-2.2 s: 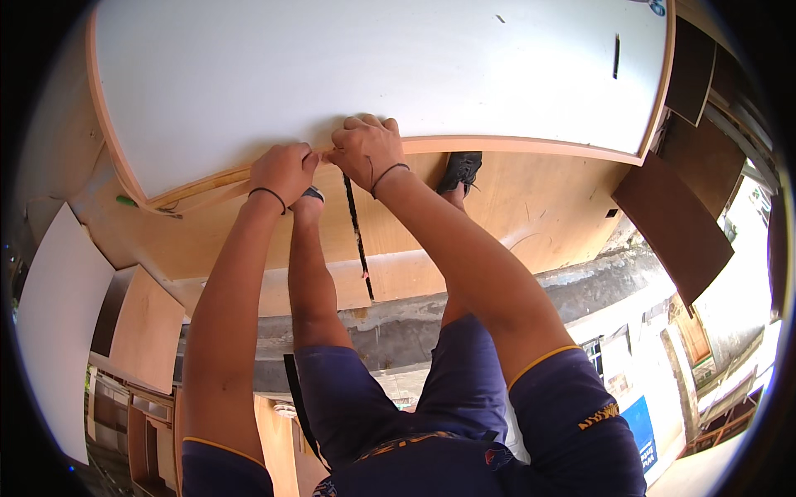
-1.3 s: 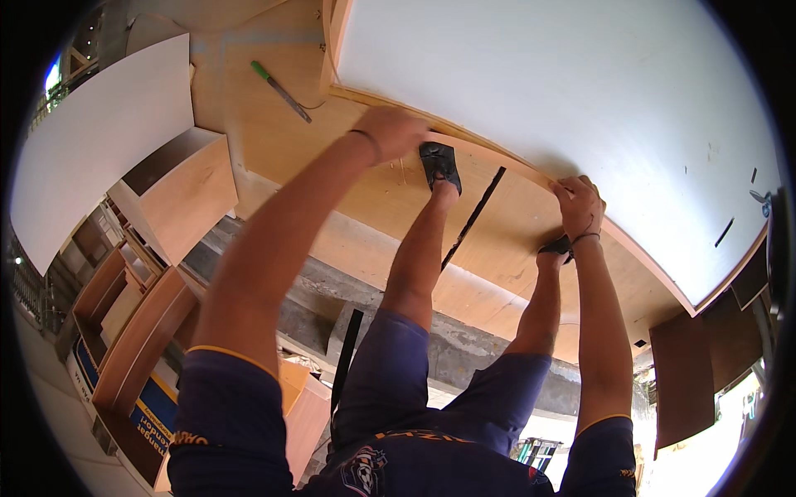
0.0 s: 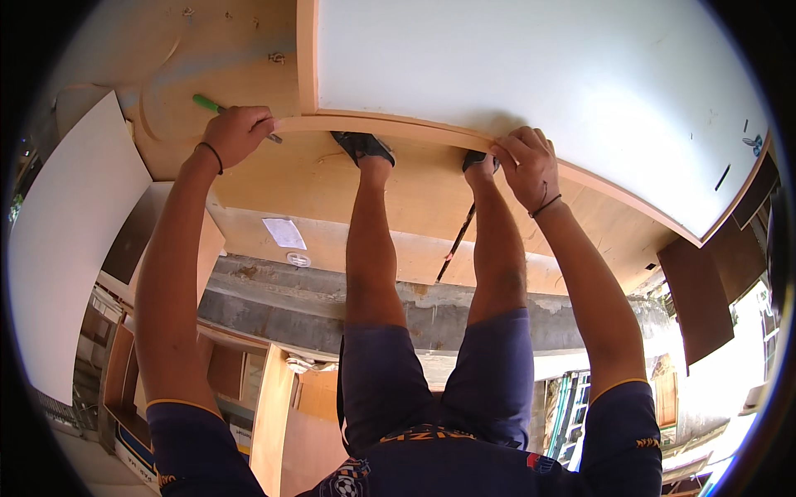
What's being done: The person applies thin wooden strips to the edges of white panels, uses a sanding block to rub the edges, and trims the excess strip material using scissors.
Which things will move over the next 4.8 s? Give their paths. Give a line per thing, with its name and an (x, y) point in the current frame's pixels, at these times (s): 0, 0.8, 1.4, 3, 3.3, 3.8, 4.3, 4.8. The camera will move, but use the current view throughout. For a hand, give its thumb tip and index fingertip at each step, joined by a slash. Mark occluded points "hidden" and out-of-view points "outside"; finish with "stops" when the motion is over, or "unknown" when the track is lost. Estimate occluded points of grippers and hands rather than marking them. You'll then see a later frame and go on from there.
thin wooden edge strip: (330, 123) (281, 124) (268, 125) (414, 115) (424, 116) (425, 116) (444, 118) (464, 126)
left hand: (272, 124)/(262, 128) (289, 116)/(277, 124) (293, 116)/(279, 124) (481, 160)/(493, 145) (481, 159)/(489, 146) (480, 157)/(485, 146) (478, 156)/(484, 144) (487, 152)/(475, 141)
right hand: (500, 150)/(501, 148) (489, 153)/(487, 140) (399, 132)/(399, 123) (527, 172)/(532, 158) (523, 171)/(530, 164) (583, 183)/(610, 154) (558, 174)/(610, 137) (550, 171)/(597, 130)

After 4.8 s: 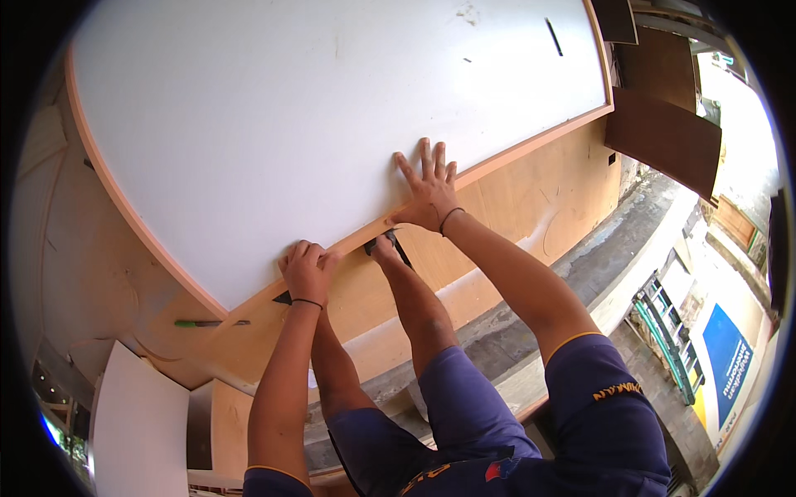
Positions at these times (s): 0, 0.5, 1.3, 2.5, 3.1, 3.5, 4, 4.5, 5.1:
thin wooden edge strip: (255, 302) (336, 236) (336, 236) (208, 334) (190, 351) (188, 350) (186, 351) (186, 351) (217, 327)
blue-handled scissors: hidden hidden (498, 3) (329, 185) (255, 368) (245, 345) (235, 350) (235, 349) (254, 359)
left hand: (341, 253)/(326, 254) (344, 103)/(254, 132) (344, 125)/(244, 136) (230, 319)/(220, 310) (233, 311)/(235, 312) (234, 312)/(236, 311) (234, 311)/(234, 312) (234, 311)/(236, 313) (219, 324)/(215, 313)
right hand: (396, 221)/(400, 153) (474, 97)/(487, 66) (512, 29)/(497, 15) (364, 183)/(367, 162) (285, 372)/(283, 353) (272, 338)/(266, 326) (262, 342)/(264, 331) (258, 341)/(263, 330) (276, 355)/(281, 340)

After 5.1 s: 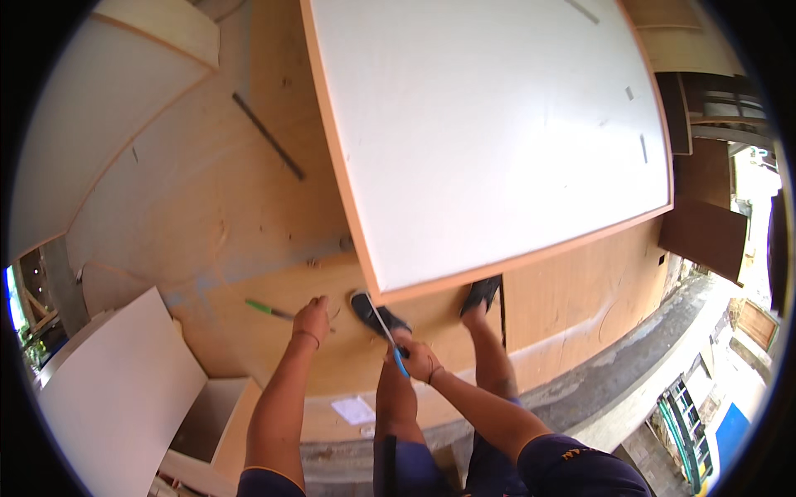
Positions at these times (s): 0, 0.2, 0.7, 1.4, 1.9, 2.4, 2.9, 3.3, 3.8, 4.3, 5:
thin wooden edge strip: (333, 311) (334, 271) (283, 227) (314, 266) (278, 242) (188, 258) stops
blue-handled scissors: (392, 344) (440, 325) (491, 311) (543, 332) (559, 423) (574, 447) (538, 466) (446, 471) (449, 493) (438, 494) (426, 475)
wooden sanding block: hidden hidden hidden (421, 275) (421, 275) (421, 275) (421, 275) (421, 275) (436, 297) (448, 315) (495, 316)
left hand: (324, 313)/(323, 301) (337, 288)/(334, 278) (355, 277)/(353, 269) (361, 333)/(358, 311) (314, 320)/(308, 301) (438, 392)/(416, 361) (537, 446)/(542, 442) (426, 453)/(437, 456) (431, 479)/(439, 473) (421, 477)/(428, 472) (410, 460)/(419, 460)
right hand: (387, 359)/(395, 345) (432, 340)/(439, 326) (484, 330)/(488, 317) (537, 348)/(540, 334) (548, 442)/(553, 419) (563, 460)/(568, 445) (558, 481)/(563, 464) (517, 412)/(515, 405) (416, 276)/(411, 264) (441, 312)/(456, 304) (478, 302)/(484, 299)

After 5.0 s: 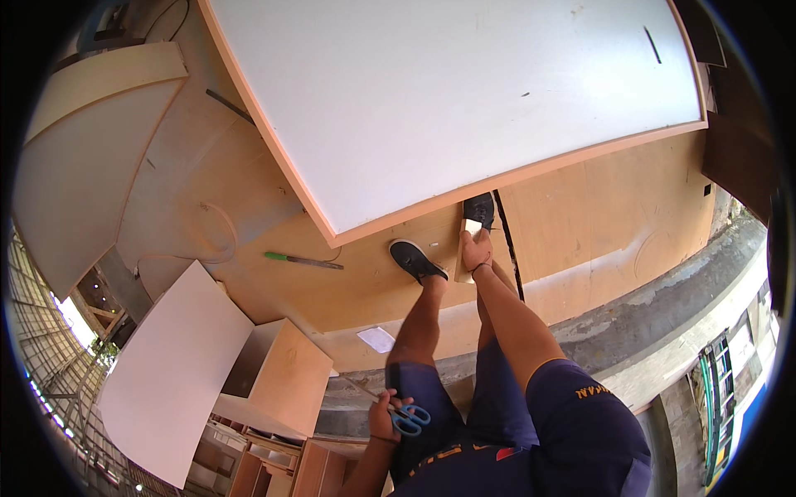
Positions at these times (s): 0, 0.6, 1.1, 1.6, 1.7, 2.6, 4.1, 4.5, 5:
blue-handled scissors: (393, 410) (270, 365) (242, 353) (244, 352) (245, 352) (286, 178) (326, 140) stops
wooden sanding block: (468, 250) (365, 275) (317, 260) (334, 259) (334, 259) (436, 219) (414, 257) (385, 235) (498, 198)
left hand: (379, 393)/(389, 394) (266, 343)/(275, 344) (242, 332)/(251, 334) (245, 331)/(253, 334) (246, 332)/(254, 335) (306, 178)/(297, 157) (391, 224)/(386, 214) (348, 232)/(351, 213) (420, 75)/(382, 37)
right hand: (462, 232)/(475, 228) (375, 248)/(398, 249) (344, 239)/(366, 246) (352, 240)/(375, 244) (355, 238)/(378, 242) (454, 194)/(475, 204) (415, 231)/(438, 233) (391, 215)/(415, 222) (498, 178)/(513, 190)

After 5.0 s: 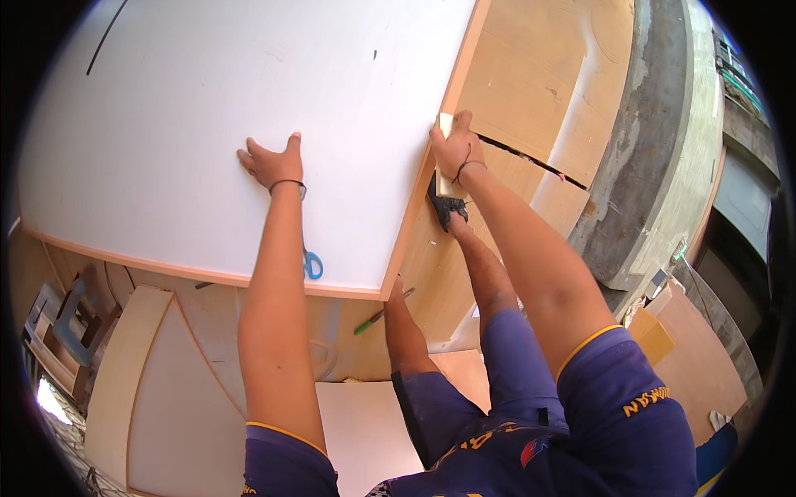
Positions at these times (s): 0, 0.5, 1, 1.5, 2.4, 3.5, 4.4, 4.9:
wooden sanding block: (448, 155) (473, 100) (480, 72) (497, 25) outside outside (498, 50) (469, 123)
left hand: (298, 131)/(243, 142) (315, 113)/(237, 152) (314, 124)/(239, 159) (316, 136)/(239, 166) outside/(267, 11) outside/(267, 20) (401, 223)/(377, 230) (541, 267)/(511, 268)
right hand: (435, 128)/(456, 120) (457, 70)/(480, 65) (462, 45)/(483, 43) outside/(499, 3) outside outside (473, 19)/(494, 20) (448, 92)/(471, 83)

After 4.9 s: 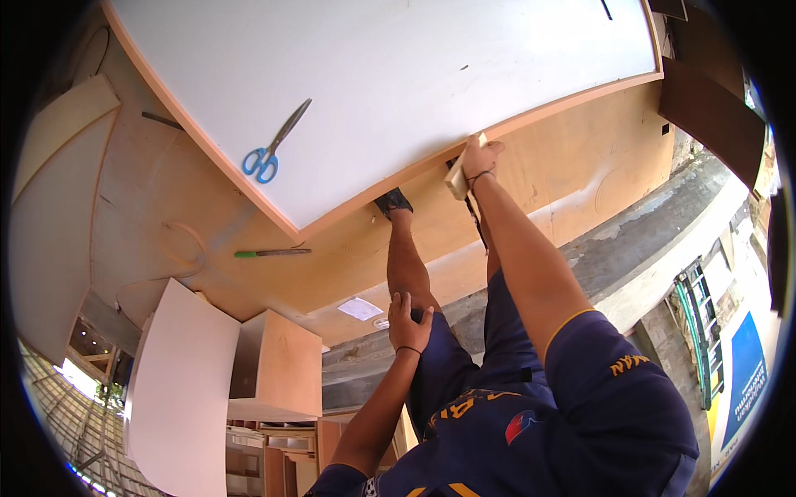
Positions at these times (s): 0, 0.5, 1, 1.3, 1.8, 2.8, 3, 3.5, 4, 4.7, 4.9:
thin wooden edge strip: (182, 246) (182, 246) (182, 246) (182, 246) (182, 246) (182, 246) (182, 246) (182, 246) (179, 234) (177, 211) (189, 221)
wooden sanding block: (464, 168) (420, 198) (474, 155) (394, 194) (341, 205) (348, 123) (355, 139) (372, 148) (408, 128) (396, 134) (402, 137)
left hand: (431, 308)/(406, 293) (450, 300)/(425, 287) (461, 301)/(439, 297) (461, 298)/(437, 294) (448, 302)/(423, 297) (363, 304)/(361, 298) (316, 277)/(319, 273) (213, 224)/(215, 226) (215, 225)/(211, 226) (208, 213)/(205, 211) (232, 222)/(229, 223)
right hand: (472, 135)/(491, 144) (403, 198)/(416, 170) (479, 160)/(465, 142) (391, 197)/(375, 184) (347, 214)/(328, 191) (316, 124)/(302, 85) (328, 132)/(317, 101) (341, 121)/(349, 95) (371, 84)/(398, 81) (371, 100)/(385, 100) (378, 103)/(393, 101)

